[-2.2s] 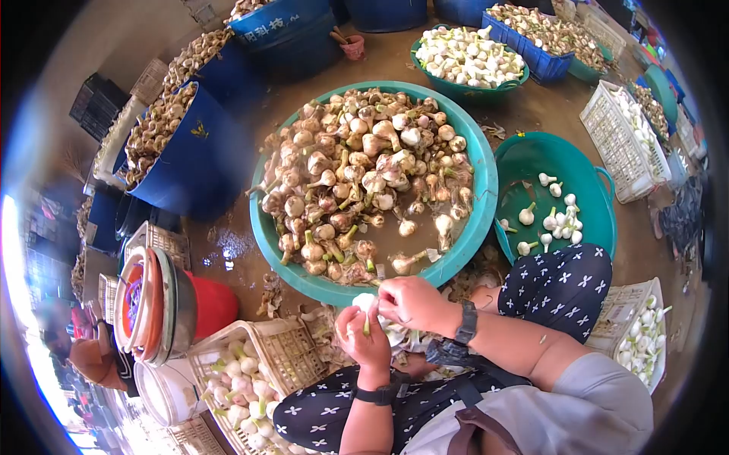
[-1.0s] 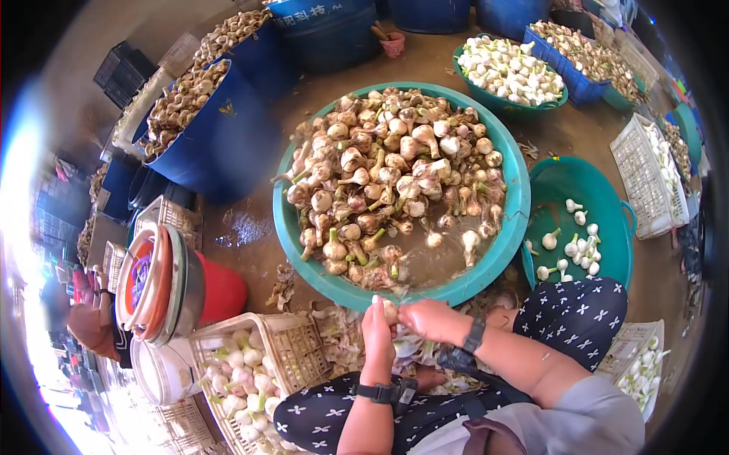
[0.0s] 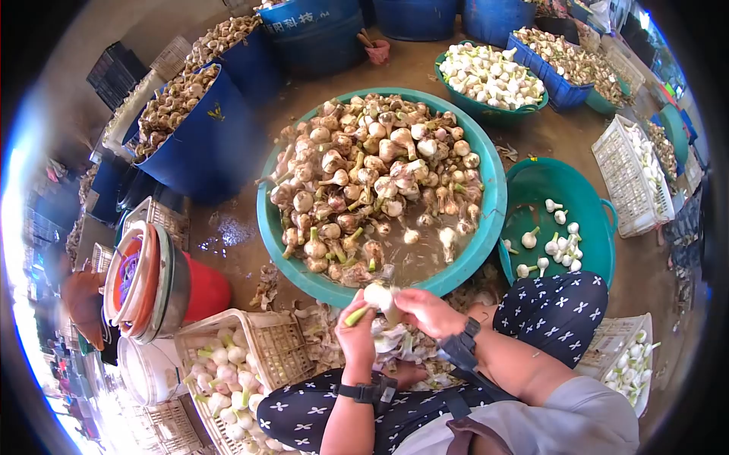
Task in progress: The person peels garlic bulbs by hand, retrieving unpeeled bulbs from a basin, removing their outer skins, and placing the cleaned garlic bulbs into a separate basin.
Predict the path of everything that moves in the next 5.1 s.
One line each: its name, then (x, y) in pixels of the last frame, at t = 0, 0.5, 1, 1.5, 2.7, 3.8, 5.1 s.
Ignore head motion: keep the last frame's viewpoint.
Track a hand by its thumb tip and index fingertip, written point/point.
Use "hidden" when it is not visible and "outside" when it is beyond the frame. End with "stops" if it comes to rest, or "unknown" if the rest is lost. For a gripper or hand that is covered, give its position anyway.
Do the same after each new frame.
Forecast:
garlic bulb: (377, 298) (367, 301) (374, 300) (356, 310) (551, 250) hidden hidden
garlic bulb: (411, 237) (411, 237) (411, 237) (411, 237) (411, 237) hidden (360, 316)
left hand: (370, 308)/(368, 298) (350, 304)/(350, 302) (359, 304)/(359, 303) (336, 309)/(348, 315) (366, 291)/(370, 289) (377, 296)/(380, 303) (332, 310)/(350, 305)
right hand: (398, 294)/(387, 298) (414, 321)/(421, 318) (395, 304)/(402, 309) (417, 322)/(421, 321) (566, 221)/(545, 195) (391, 326)/(400, 323) (490, 263)/(482, 278)

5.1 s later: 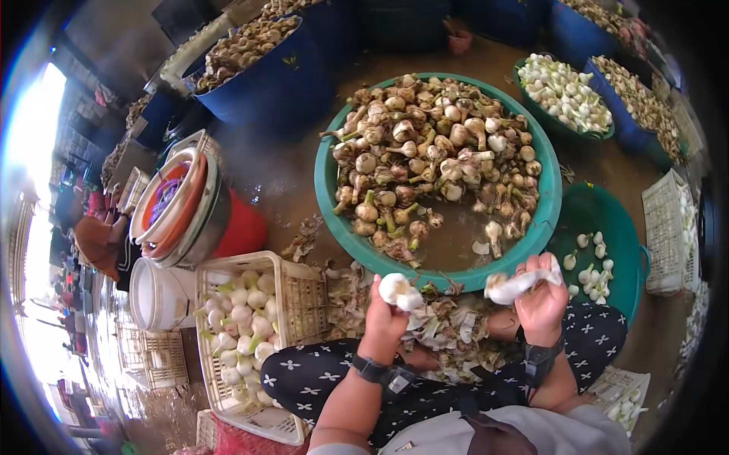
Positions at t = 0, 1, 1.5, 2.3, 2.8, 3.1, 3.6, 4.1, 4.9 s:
garlic bulb: (493, 231) (477, 242) (418, 286) (425, 292) (426, 306) (447, 293) (423, 274) (448, 294) (439, 278)
left hand: (375, 274)/(394, 273) (305, 282)/(325, 280) (405, 268)/(415, 269) (435, 298)/(425, 278) (376, 275)/(393, 276) (389, 284)/(424, 277) (428, 289)/(433, 279) (427, 297)/(445, 308) (436, 294)/(445, 297)
right hand: (548, 261)/(537, 273) (474, 237)/(483, 241) (425, 305)/(432, 309) (441, 290)/(441, 290) (477, 297)/(465, 298) (491, 251)/(479, 247) (472, 275)/(474, 277) (521, 233)/(513, 238) (460, 286)/(468, 285)

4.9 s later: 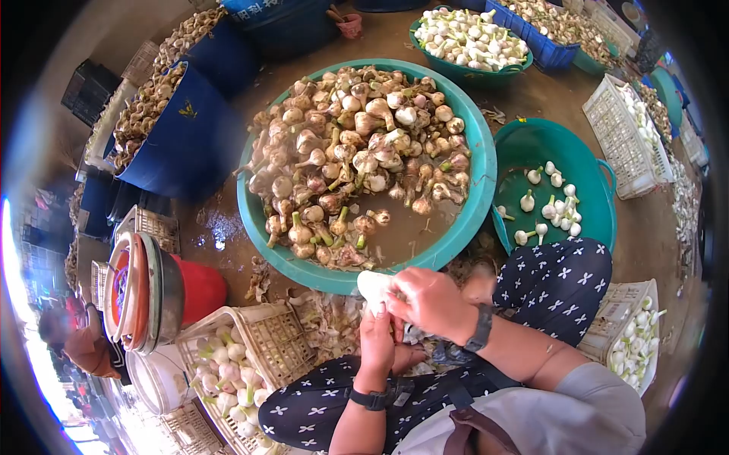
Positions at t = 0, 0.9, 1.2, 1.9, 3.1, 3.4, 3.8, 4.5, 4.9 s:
garlic bulb: hidden hidden (345, 278) (355, 298) (401, 305) (363, 308) (430, 270) hidden hidden
garlic bulb: hidden hidden hidden hidden (416, 248) (416, 248) (407, 270) (395, 298) (395, 302)
left hand: (380, 301)/(392, 300) (298, 311)/(266, 300) (337, 281)/(357, 273) (346, 293)/(340, 275) (412, 315)/(391, 284) (343, 301)/(365, 291) (376, 279)/(394, 245) (384, 281)/(395, 285) (411, 297)/(401, 288)
right hand: (396, 291)/(405, 287) (380, 221)/(378, 211) (339, 274)/(334, 270) (364, 292)/(357, 297) (429, 269)/(417, 274) (471, 258)/(466, 272) (415, 270)/(417, 258) (407, 301)/(416, 301) (410, 286)/(414, 294)

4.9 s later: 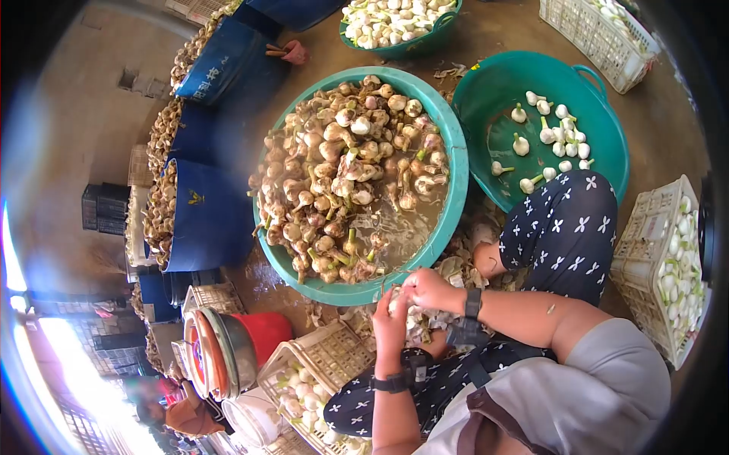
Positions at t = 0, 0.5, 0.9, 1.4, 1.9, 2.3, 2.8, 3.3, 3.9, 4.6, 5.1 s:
garlic bulb: (398, 303) (364, 308) (368, 310) (403, 250) (461, 146) hidden hidden hidden hidden hidden hidden
garlic bulb: (378, 239) (378, 239) (378, 239) (367, 271) (354, 306) (375, 312) (387, 302) (350, 325) hidden hidden hidden
garlic bulb: hidden hidden hidden hidden hidden hidden hidden hidden (357, 271) (369, 309) (383, 310)
left hand: (405, 297)/(398, 290) (350, 312)/(361, 303) (348, 307)/(359, 308) (322, 311)/(334, 279) (334, 301)/(351, 290) (364, 303)/(370, 295) (386, 312)/(375, 295) (341, 326)/(349, 318) (306, 338)/(324, 326) (351, 301)/(357, 289) (386, 317)/(375, 295)
right hand: (399, 289)/(407, 293) (416, 264)/(408, 272) (381, 308)/(396, 310) (368, 271)/(372, 270) (357, 291)/(363, 286) (382, 308)/(392, 310) (382, 285)/(381, 294) (398, 266)/(390, 276) (353, 278)/(368, 272) (381, 304)/(389, 310) (389, 286)/(389, 293)

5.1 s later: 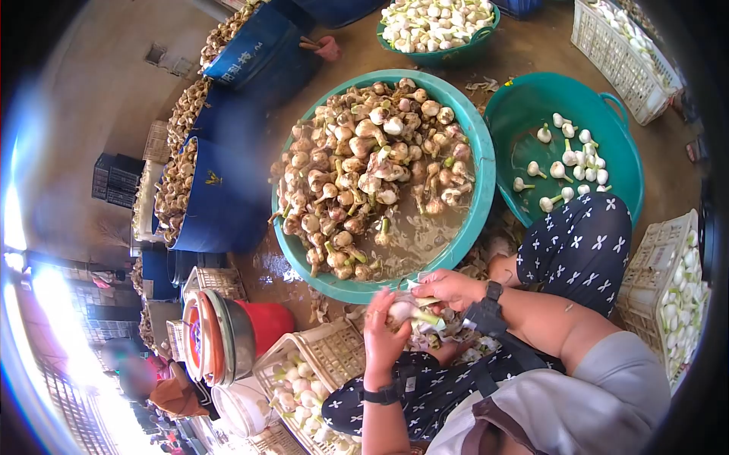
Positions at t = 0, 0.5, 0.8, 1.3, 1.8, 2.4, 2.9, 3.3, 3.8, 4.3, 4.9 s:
garlic bulb: (403, 308) (367, 307) (393, 296) (386, 315) (418, 313) (365, 322) (332, 338) hidden hidden hidden hidden
garlic bulb: (383, 238) (383, 238) (383, 238) (383, 238) (383, 238) (383, 238) (383, 238) (371, 268) (379, 310) (392, 302) (365, 326)
left hand: (405, 316)/(397, 293) (351, 313)/(354, 306) (364, 309)/(373, 304) (366, 308)/(378, 298) (415, 321)/(409, 297) (343, 319)/(356, 312) (320, 342)/(323, 339) (339, 315)/(361, 306) (370, 301)/(379, 290) (396, 317)/(388, 297) (354, 323)/(364, 320)
right hand: (411, 285)/(410, 292) (442, 315)/(445, 307) (398, 318)/(385, 278) (407, 314)/(412, 310) (413, 295)/(414, 306) (401, 293)/(390, 280) (386, 304)/(374, 293) (377, 270)/(392, 264) (390, 303)/(399, 309) (399, 284)/(397, 291) (401, 312)/(404, 304)

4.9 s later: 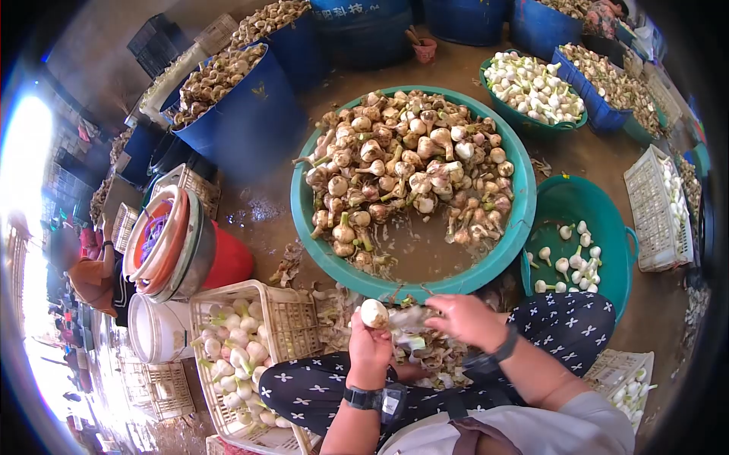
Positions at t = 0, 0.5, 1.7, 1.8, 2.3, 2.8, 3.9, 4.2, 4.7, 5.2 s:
garlic bulb: (374, 313) (380, 310) (399, 322) (398, 323) (399, 321) (402, 319) hidden hidden hidden hidden
garlic bulb: (363, 259) (363, 259) (363, 259) (363, 259) (363, 259) (363, 259) (364, 260) (360, 285) (369, 298) (389, 306)
left hand: (356, 305)/(370, 306) (364, 306)/(376, 307) (380, 317)/(397, 315) (382, 319)/(398, 316) (385, 317)/(396, 315) (388, 318)/(400, 315) (320, 284)/(334, 288) (352, 266)/(367, 273) (364, 280)/(373, 275) (396, 313)/(394, 283)
right hand: (428, 314)/(428, 308) (413, 309)/(420, 309) (410, 330)/(420, 325) (411, 333)/(421, 327) (414, 326)/(420, 322) (420, 316)/(420, 311) (370, 265)/(372, 267) (367, 296)/(375, 292) (379, 292)/(381, 302) (404, 288)/(400, 295)

